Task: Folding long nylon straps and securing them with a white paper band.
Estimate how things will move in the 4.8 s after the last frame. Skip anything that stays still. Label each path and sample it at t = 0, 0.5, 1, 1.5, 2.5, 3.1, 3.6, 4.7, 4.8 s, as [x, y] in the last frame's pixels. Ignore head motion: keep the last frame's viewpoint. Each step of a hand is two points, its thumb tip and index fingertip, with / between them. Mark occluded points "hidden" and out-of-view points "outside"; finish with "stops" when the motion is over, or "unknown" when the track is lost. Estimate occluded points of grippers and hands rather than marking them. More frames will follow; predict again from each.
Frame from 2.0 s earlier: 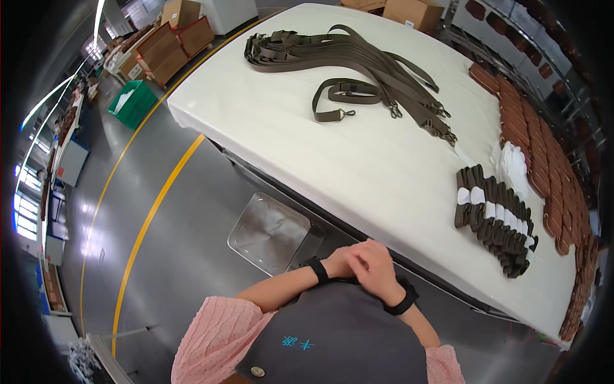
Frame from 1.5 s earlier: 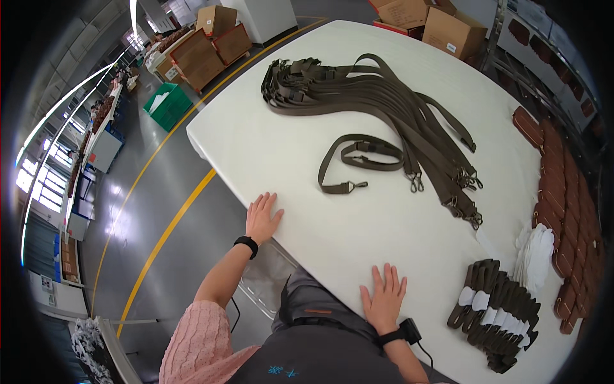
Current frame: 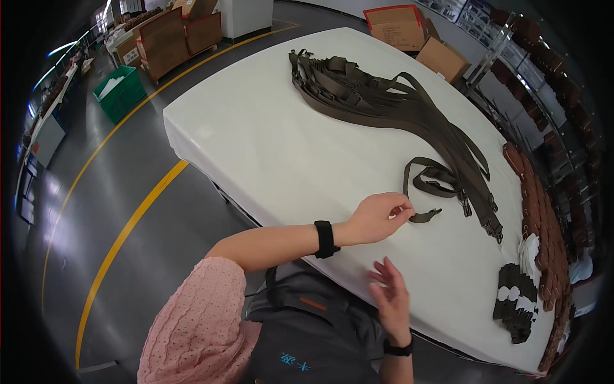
left hand: [405, 216]/[403, 216] [445, 307]/[437, 303] [395, 341]/[396, 335] [350, 336]/[348, 331] [349, 354]/[351, 343] [348, 351]/[348, 345] [351, 356]/[351, 352] [355, 358]/[358, 356] [356, 359]/[359, 356]
right hand: [371, 285]/[386, 259] [336, 312]/[336, 290] [371, 279]/[370, 264] [337, 278]/[343, 267] [357, 260]/[354, 269] [354, 275]/[351, 279] [348, 282]/[351, 275] [322, 318]/[330, 305] [321, 320]/[328, 307]

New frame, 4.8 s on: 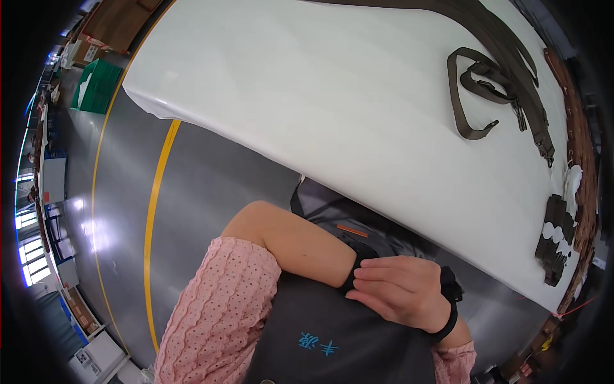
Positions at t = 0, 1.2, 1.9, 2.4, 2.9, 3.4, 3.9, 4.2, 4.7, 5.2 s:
olive nylon strap with metal hooks: hidden hidden [378, 12] [411, 202] [354, 75] [430, 92] [380, 156] [292, 50] [394, 138] [474, 155]
olive nylon strap with metal hooks: [481, 86] [481, 86] [481, 86] [481, 86] [481, 86] [481, 86] [497, 94] [507, 119] [520, 12] [484, 4]
left hand: [399, 298]/[403, 294] [326, 6]/outside [341, 11]/[342, 5] [396, 209]/[414, 192] [324, 97]/[323, 82] [391, 93]/[388, 87] [291, 105]/[300, 87] [149, 76]/[158, 70] [329, 120]/[303, 86] [388, 184]/[404, 167]
right hand: [357, 294]/[365, 283] [455, 112]/[470, 98] [456, 120]/[466, 103] [444, 131]/[449, 109] [502, 149]/[507, 146] [506, 151]/[521, 140] [481, 124]/[500, 103] [520, 149]/[521, 152] [488, 41]/outside [517, 134]/[511, 131]

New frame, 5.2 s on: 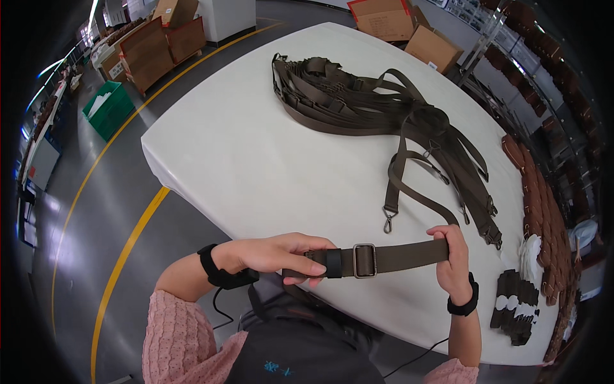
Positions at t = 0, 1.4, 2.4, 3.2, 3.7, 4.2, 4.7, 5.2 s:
olive nylon strap with metal hooks: [393, 257] [395, 277] [377, 289] [439, 180] [404, 277] [401, 262] [400, 268] [404, 272]
left hand: [323, 274]/[338, 266] [371, 274]/[373, 274] [365, 302]/[359, 299] [426, 200]/[422, 207] [391, 282]/[415, 265] [393, 242]/[410, 278] [390, 255]/[412, 280] [394, 253]/[413, 280]
right hand: [440, 236]/[435, 235] [384, 285]/[389, 269] [386, 273]/[390, 289] [438, 280]/[448, 263] [429, 286]/[415, 282] [461, 313]/[445, 299] [434, 294]/[433, 286] [407, 318]/[413, 300]

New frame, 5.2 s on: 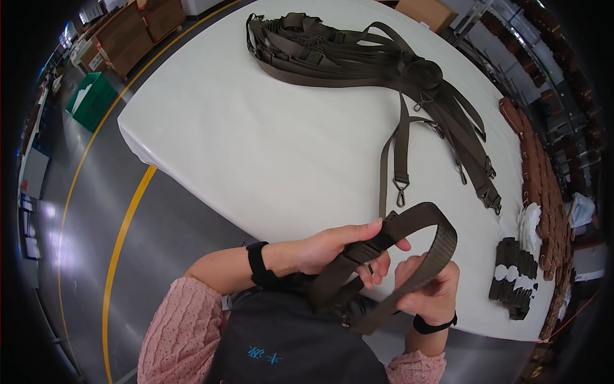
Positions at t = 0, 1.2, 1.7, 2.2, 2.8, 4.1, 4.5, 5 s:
olive nylon strap with metal hooks: [389, 235] [384, 225] [301, 231] [385, 230] [370, 251] [356, 190] [311, 171] [295, 189]
olive nylon strap with metal hooks: [420, 76] [420, 76] [420, 76] [420, 76] [433, 82] [424, 76] stops
left hand: [376, 212]/[402, 245] [384, 247]/[380, 260] [293, 125]/[305, 153] [316, 273]/[310, 279] [300, 293]/[294, 299] [375, 226]/[374, 196] [310, 132]/[327, 159] [267, 131]/[291, 160]
right hand: [393, 291]/[399, 270] [391, 240]/[403, 221] [378, 307]/[393, 278] [505, 167]/[506, 173] [428, 182]/[433, 171] [377, 200]/[372, 181] [336, 210]/[324, 202] [337, 244]/[337, 232]

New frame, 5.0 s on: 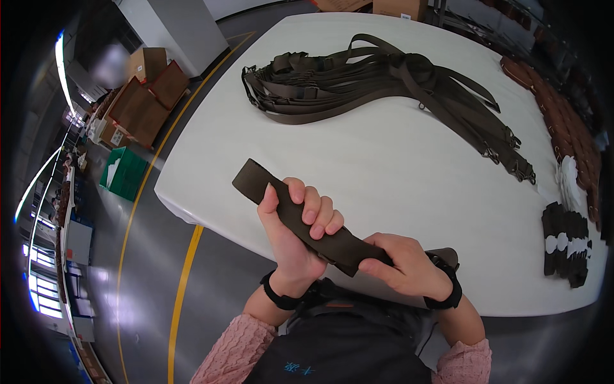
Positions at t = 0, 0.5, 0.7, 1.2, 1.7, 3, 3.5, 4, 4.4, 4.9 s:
olive nylon strap with metal hooks: [307, 226] [314, 207] [293, 206] [311, 211] [365, 257] [353, 245] [347, 244] [342, 242] [336, 238] [387, 256]
left hand: [267, 184]/[294, 203] [302, 171]/[311, 192] [254, 162]/[269, 178] [272, 171]/[294, 190] [363, 269]/[375, 238] [322, 201]/[356, 220] [331, 204]/[349, 213] [329, 206]/[343, 217] [332, 228]/[334, 199] [365, 270]/[370, 244]
right hand: [359, 266]/[362, 253] [417, 252]/[421, 251] [470, 245]/[470, 242] [362, 237]/[353, 246] [376, 252]/[379, 266] [386, 267]/[379, 266] [387, 262]/[382, 257] [366, 280]/[374, 285] [380, 271]/[367, 265] [411, 266]/[409, 241]

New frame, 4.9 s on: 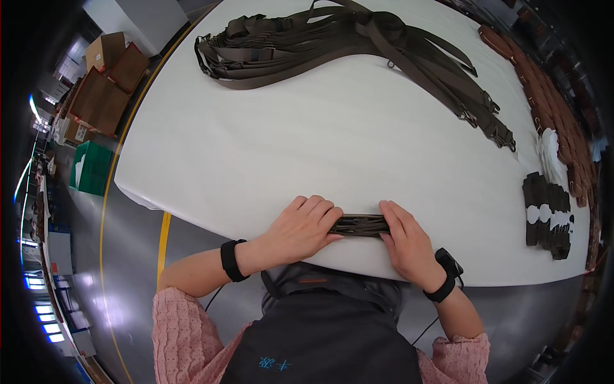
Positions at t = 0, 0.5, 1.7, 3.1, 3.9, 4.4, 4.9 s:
olive nylon strap with metal hooks: [360, 226] [360, 230] [435, 119] [457, 178] [361, 168] [368, 181] [347, 199]
left hand: [337, 241]/[340, 213] [337, 241]/[341, 216] [416, 157]/[398, 139] [447, 194]/[443, 200] [353, 180]/[360, 179] [353, 202]/[345, 180] [322, 210]/[324, 188]
right hand: [386, 236]/[383, 209] [387, 241]/[388, 219] [289, 260]/[298, 221] [300, 251]/[279, 213] [411, 184]/[398, 193] [427, 185]/[416, 195] [361, 212]/[365, 180]

